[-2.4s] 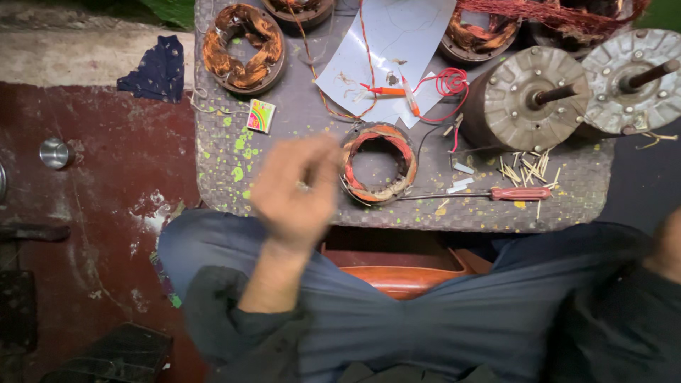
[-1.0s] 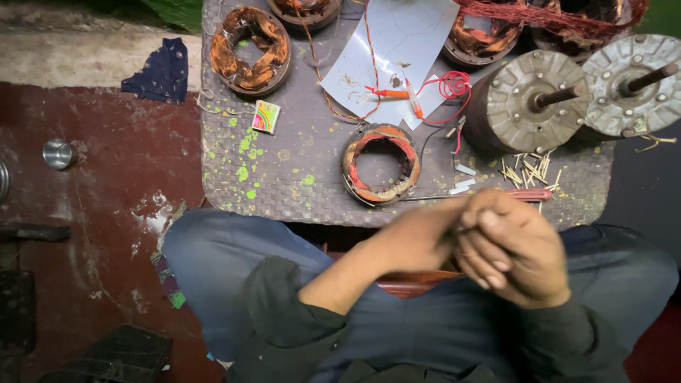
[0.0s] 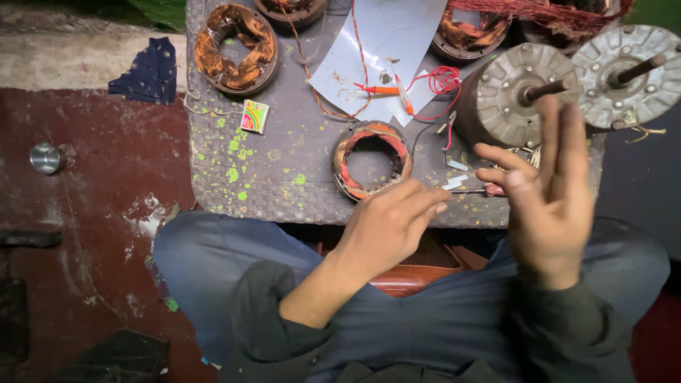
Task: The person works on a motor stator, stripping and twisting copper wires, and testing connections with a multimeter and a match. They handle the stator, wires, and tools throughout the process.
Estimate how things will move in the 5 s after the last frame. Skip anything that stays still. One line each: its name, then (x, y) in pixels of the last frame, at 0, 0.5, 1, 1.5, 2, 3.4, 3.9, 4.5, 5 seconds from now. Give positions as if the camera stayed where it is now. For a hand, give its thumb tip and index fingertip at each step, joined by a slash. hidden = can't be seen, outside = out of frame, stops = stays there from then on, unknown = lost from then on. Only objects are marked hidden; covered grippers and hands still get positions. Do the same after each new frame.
motor stator with red windings: (371, 161) (371, 161) (371, 161) (371, 161) (371, 161) (375, 163) (378, 163) (399, 158) (400, 186)
left hand: (440, 211)/(447, 197) (429, 214)/(428, 204) (422, 195)/(429, 184) (459, 232)/(473, 213) (485, 275)/(489, 258) (341, 133)/(339, 142) (330, 134)/(334, 137) (340, 141)/(347, 131) (320, 144)/(361, 118)
right hand: (516, 172)/(575, 106) (454, 207)/(448, 189) (443, 198)/(439, 180) (461, 174)/(462, 157) (446, 178)/(446, 158) (412, 182)/(404, 164) (422, 189)/(412, 161) (445, 185)/(452, 145) (442, 239)/(429, 236)

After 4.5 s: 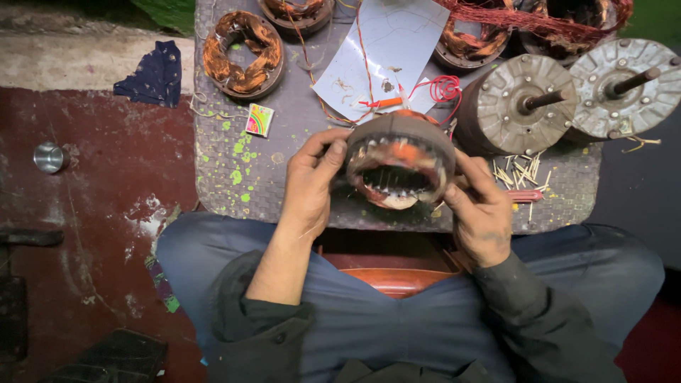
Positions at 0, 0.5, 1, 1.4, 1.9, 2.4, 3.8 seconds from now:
motor stator with red windings: (400, 162) (401, 189) (393, 188) (397, 187) (399, 188) (402, 189) (407, 197)
left hand: (342, 145)/(349, 134) (323, 146)/(363, 122) (296, 158)/(355, 117) (301, 168)/(358, 124) (304, 175)/(364, 127) (378, 209)/(370, 132) (390, 268)/(364, 140)
right hand: (444, 188)/(452, 149) (442, 241)/(429, 238) (437, 243)/(428, 235) (433, 234)/(433, 229) (430, 233)/(437, 228) (433, 234)/(439, 229) (456, 246)/(460, 241)

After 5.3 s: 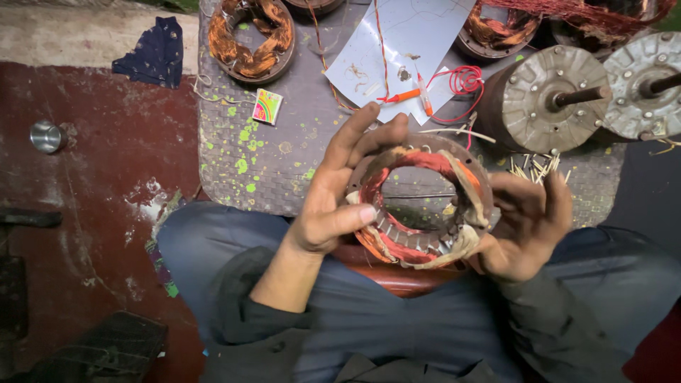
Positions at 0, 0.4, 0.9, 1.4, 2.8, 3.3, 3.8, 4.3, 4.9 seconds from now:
motor stator with red windings: (419, 200) (436, 205) (418, 201) (439, 189) (417, 200) (401, 219) (420, 208) (421, 185) (431, 206)
left hand: (367, 216)/(372, 107) (378, 200)/(394, 108) (363, 186)/(369, 110) (415, 201)/(387, 107) (399, 185)/(396, 144) (406, 187)/(401, 168) (406, 183)/(412, 151) (375, 189)/(414, 170) (414, 193)/(431, 173)
right hand: (468, 247)/(559, 180) (482, 273)/(532, 162) (467, 257)/(492, 172) (470, 242)/(460, 178) (407, 255)/(440, 223) (413, 272)/(408, 241) (424, 260)/(433, 227) (414, 251)/(439, 196) (459, 196)/(461, 169)

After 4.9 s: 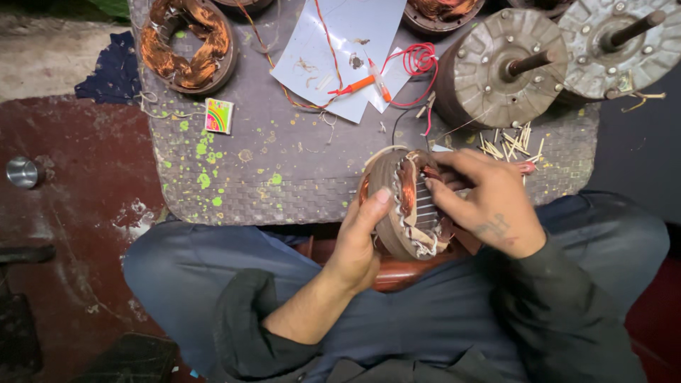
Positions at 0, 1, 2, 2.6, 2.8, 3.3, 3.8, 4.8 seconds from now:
motor stator with red windings: (405, 202) (372, 187) (366, 215) (351, 231) (345, 225) (338, 200) (333, 185) (316, 165)
piece of white binding thread: hidden hidden (377, 272) (380, 304) (377, 302) (335, 327) (394, 219) hidden
left hand: (382, 193)/(401, 166) (315, 177)/(354, 148) (324, 263)/(346, 133) (290, 304)/(325, 145) (282, 299)/(313, 138) (280, 241)/(308, 128) (258, 206)/(311, 135) (247, 185)/(288, 121)
right hand: (433, 187)/(433, 159) (486, 144)/(437, 140) (401, 270)/(391, 242) (401, 307)/(382, 299) (397, 302)/(390, 291) (364, 321)/(350, 310) (398, 216)/(408, 208) (462, 175)/(441, 144)

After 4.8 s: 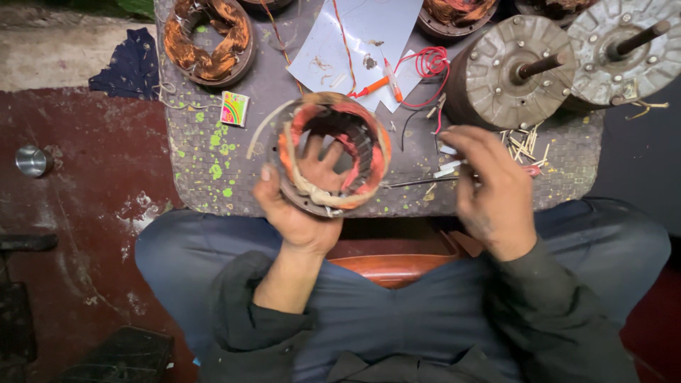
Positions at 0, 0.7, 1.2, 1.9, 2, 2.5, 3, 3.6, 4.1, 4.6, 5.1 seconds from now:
motor stator with red windings: (330, 155) (389, 204) (389, 204) (415, 218) (416, 219) (416, 222) (417, 223) (423, 215) stops
left hand: (264, 170)/(304, 112) (335, 207)/(384, 137) (328, 196)/(387, 143) (362, 202)/(418, 164) (360, 202)/(421, 169) (359, 197)/(425, 185) (368, 209)/(425, 164) (381, 203)/(428, 160) (382, 203)/(430, 161) (381, 200)/(436, 168) (368, 190)/(437, 179)
right hand: (469, 170)/(450, 138) (438, 201)/(454, 184) (417, 201)/(436, 201) (437, 208)/(420, 179) (441, 209)/(422, 178) (447, 215)/(430, 195) (444, 218)/(433, 201) (423, 215)/(436, 195) (446, 206)/(452, 194) (471, 191)/(473, 190) (475, 191)/(476, 177)

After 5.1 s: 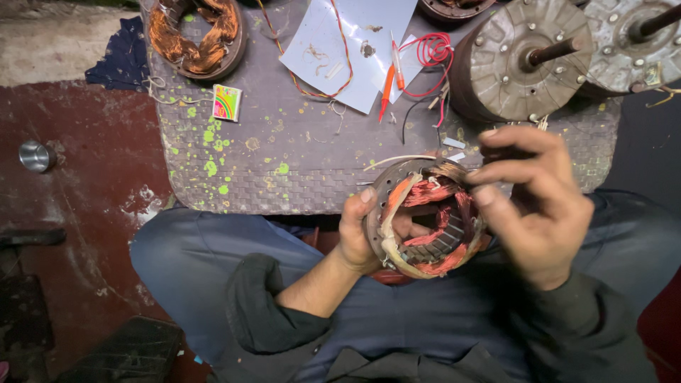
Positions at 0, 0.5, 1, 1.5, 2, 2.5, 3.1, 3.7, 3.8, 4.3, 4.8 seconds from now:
motor stator with red windings: (426, 218) (427, 224) (425, 224) (424, 222) (421, 222) (421, 218) (430, 214) (400, 195) (400, 192) (381, 169) (384, 166)
left hand: (366, 188)/(442, 174) (368, 195)/(432, 184) (369, 197)/(429, 176) (374, 205)/(433, 156) (362, 205)/(428, 158) (380, 225)/(421, 149) (396, 222)/(428, 147) (354, 178)/(402, 137) (355, 170)/(403, 134) (343, 136)/(344, 120) (370, 140)/(367, 130)
right hand: (481, 190)/(483, 175) (459, 221)/(436, 201) (450, 227)/(432, 209) (433, 232)/(424, 211) (450, 226)/(448, 216) (451, 210)/(462, 193) (488, 172)/(486, 170) (430, 179)/(437, 138) (416, 191)/(431, 140) (407, 157)/(412, 119) (398, 154)/(410, 117)

